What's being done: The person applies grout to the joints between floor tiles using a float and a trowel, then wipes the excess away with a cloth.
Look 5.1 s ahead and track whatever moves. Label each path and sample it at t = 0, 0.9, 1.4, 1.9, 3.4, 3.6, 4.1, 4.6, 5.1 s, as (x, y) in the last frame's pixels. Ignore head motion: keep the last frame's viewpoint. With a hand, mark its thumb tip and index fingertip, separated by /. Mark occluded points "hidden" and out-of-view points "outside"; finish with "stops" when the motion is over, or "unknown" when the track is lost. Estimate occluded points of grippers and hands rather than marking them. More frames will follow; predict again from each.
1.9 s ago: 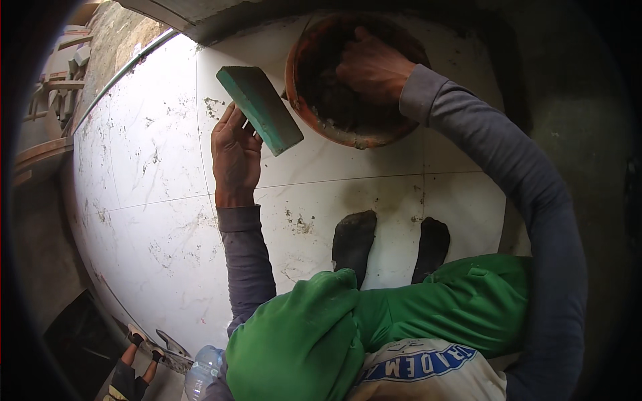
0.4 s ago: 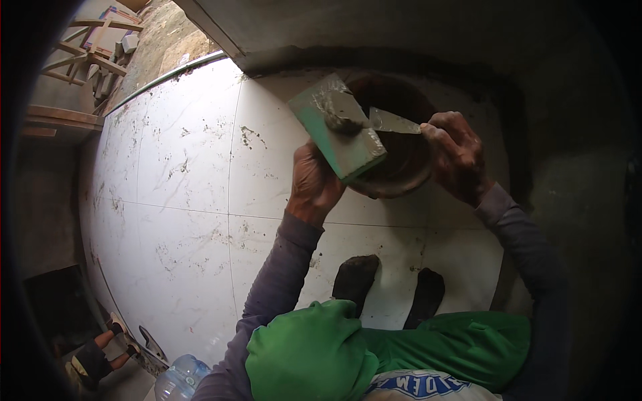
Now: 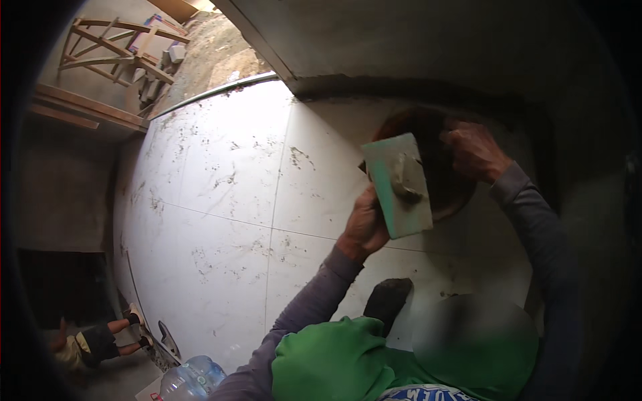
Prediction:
green grout float: (397, 185) (514, 212) (528, 191) (528, 188) (527, 158) (529, 208) (516, 248) (543, 252) (530, 182)
small metal trowel: (440, 150) (440, 136) stops
left hand: (382, 181)/(405, 173) (510, 209)/(519, 211) (525, 193)/(526, 187) (527, 190)/(531, 186) (518, 163)/(527, 157) (525, 209)/(525, 206) (522, 247)/(516, 244) (542, 244)/(539, 247) (524, 185)/(529, 179)
right hand: (460, 150)/(449, 140) (475, 366)/(468, 360) (456, 374)/(448, 367) (466, 360)/(460, 353) (470, 358)/(468, 351) (473, 355)/(471, 349) (468, 354)/(469, 347) (471, 369)/(481, 365) (472, 368)/(481, 364)

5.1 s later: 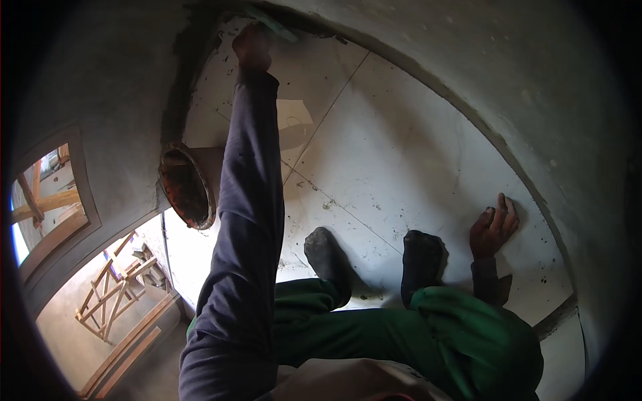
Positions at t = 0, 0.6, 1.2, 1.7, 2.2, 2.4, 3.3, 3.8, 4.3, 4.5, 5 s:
green grout float: (271, 24) (305, 41) (249, 30) (267, 26) (229, 31) (225, 29) (361, 47) (243, 60) (220, 26) (222, 22) (241, 21)
left hand: (272, 33)/(266, 26) (293, 45)/(293, 34) (234, 24)/(242, 13) (250, 23)/(246, 13) (214, 31)/(213, 23) (231, 36)/(227, 26) (340, 49)/(350, 54) (240, 65)/(248, 53) (202, 35)/(207, 23) (210, 25)/(212, 15) (232, 26)/(231, 15)

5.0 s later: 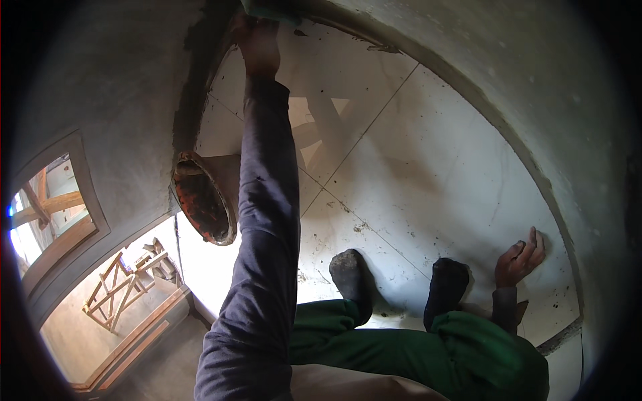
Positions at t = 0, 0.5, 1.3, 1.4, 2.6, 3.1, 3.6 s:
green grout float: (271, 12) (340, 24) (428, 69) (446, 69) (469, 94) (275, 44) (244, 12)
left hand: (260, 17)/(258, 4) (348, 33)/(339, 23) (429, 85)/(420, 70) (451, 93)/(441, 77) (460, 111)/(456, 95) (275, 54)/(267, 47) (226, 15)/(223, 9)
right hand: (523, 243)/(533, 228) (522, 242)/(533, 225) (520, 238)/(529, 223) (523, 238)/(532, 223) (540, 266)/(552, 255) (534, 259)/(546, 248) (400, 132)/(395, 104)

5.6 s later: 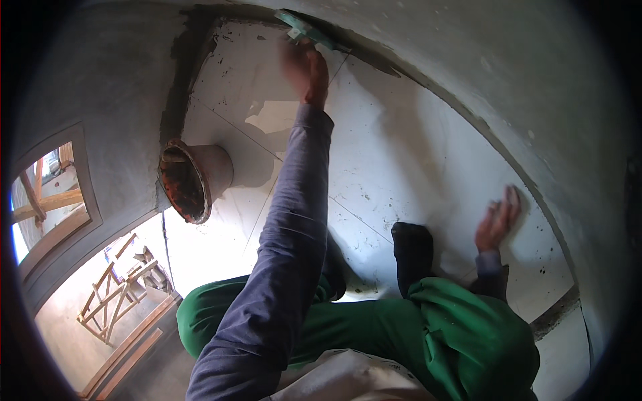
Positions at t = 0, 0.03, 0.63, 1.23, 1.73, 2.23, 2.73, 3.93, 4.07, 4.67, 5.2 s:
green grout float: (309, 30) (314, 30) (407, 68) (457, 104) (284, 30) (464, 114) (498, 167) (200, 241) (208, 243) (191, 241) (185, 232)
left hand: (307, 34)/(302, 31) (313, 36)/(308, 33) (408, 87)/(403, 74) (449, 124)/(445, 107) (273, 32)/(265, 25) (442, 126)/(444, 107) (482, 180)/(484, 161) (195, 248)/(196, 243) (205, 250)/(207, 244) (189, 247)/(191, 241) (183, 240)/(185, 232)
right hand: (488, 199)/(499, 182) (502, 212)/(514, 197) (529, 258)/(539, 257) (529, 260)/(541, 260) (531, 261)/(540, 259) (529, 257)/(541, 259) (534, 254)/(545, 254) (197, 169)/(192, 166) (195, 145)/(187, 145) (193, 160)/(195, 152) (202, 176)/(201, 167)

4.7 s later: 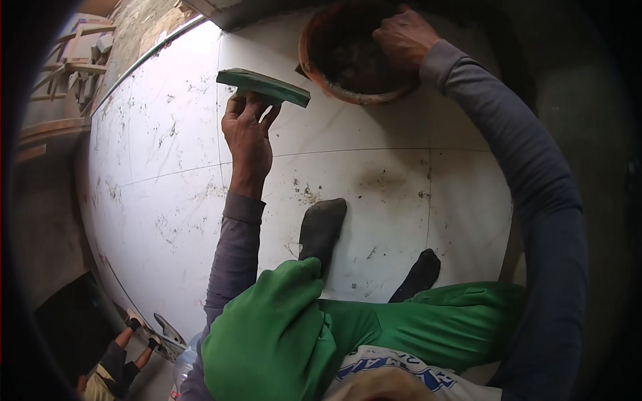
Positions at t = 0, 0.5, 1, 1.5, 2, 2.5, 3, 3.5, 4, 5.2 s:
green grout float: (263, 87) (267, 69) (294, 56) (358, 40) (328, 60) (442, 142) (531, 208) (522, 264) (520, 294) (486, 279)
small metal trowel: hidden hidden (370, 27) (387, 28) (392, 26) (397, 24) hidden hidden hidden hidden
orange-brown cloth: hidden hidden hidden hidden hidden hidden (436, 358) (395, 355) (445, 319) (399, 369)
left hand: (253, 90)/(257, 86) (253, 73)/(260, 68) (277, 59)/(294, 46) (346, 39)/(363, 31) (310, 62)/(333, 47) (420, 131)/(445, 132) (523, 184)/(532, 203) (529, 259)/(529, 264) (533, 297)/(527, 287) (483, 271)/(488, 276)
right hand: (393, 48)/(396, 46) (380, 66)/(387, 61) (398, 34)/(390, 31) (432, 68)/(413, 40) (402, 31)/(389, 21) (481, 244)/(478, 237) (407, 337)/(406, 331) (413, 336)/(425, 336) (465, 290)/(479, 288) (407, 378)/(412, 381)

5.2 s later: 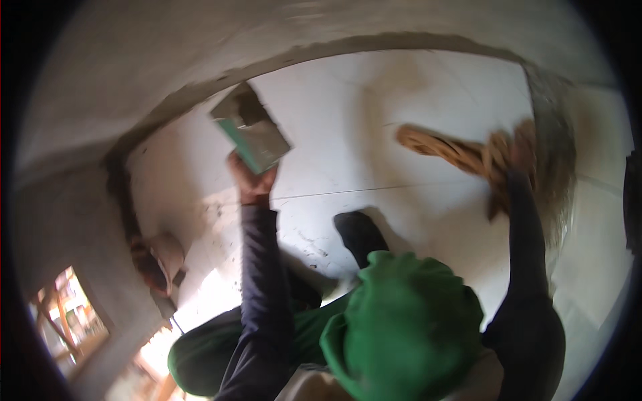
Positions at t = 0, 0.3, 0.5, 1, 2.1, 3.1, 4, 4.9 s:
green grout float: (250, 127) (232, 137) (225, 113) (206, 99) (228, 83) (273, 70) (168, 124) (322, 78)
orange-brown cloth: (487, 160) (454, 227) (437, 229) stops
left hand: (229, 150)/(245, 126) (227, 145)/(233, 128) (224, 118)/(224, 106) (207, 100)/(208, 95) (227, 89)/(233, 89) (264, 74)/(267, 78) (168, 130)/(171, 127) (306, 79)/(310, 78)
right hand: (510, 139)/(515, 129) (483, 200)/(489, 189) (473, 178)/(479, 167) (460, 160)/(467, 149) stops

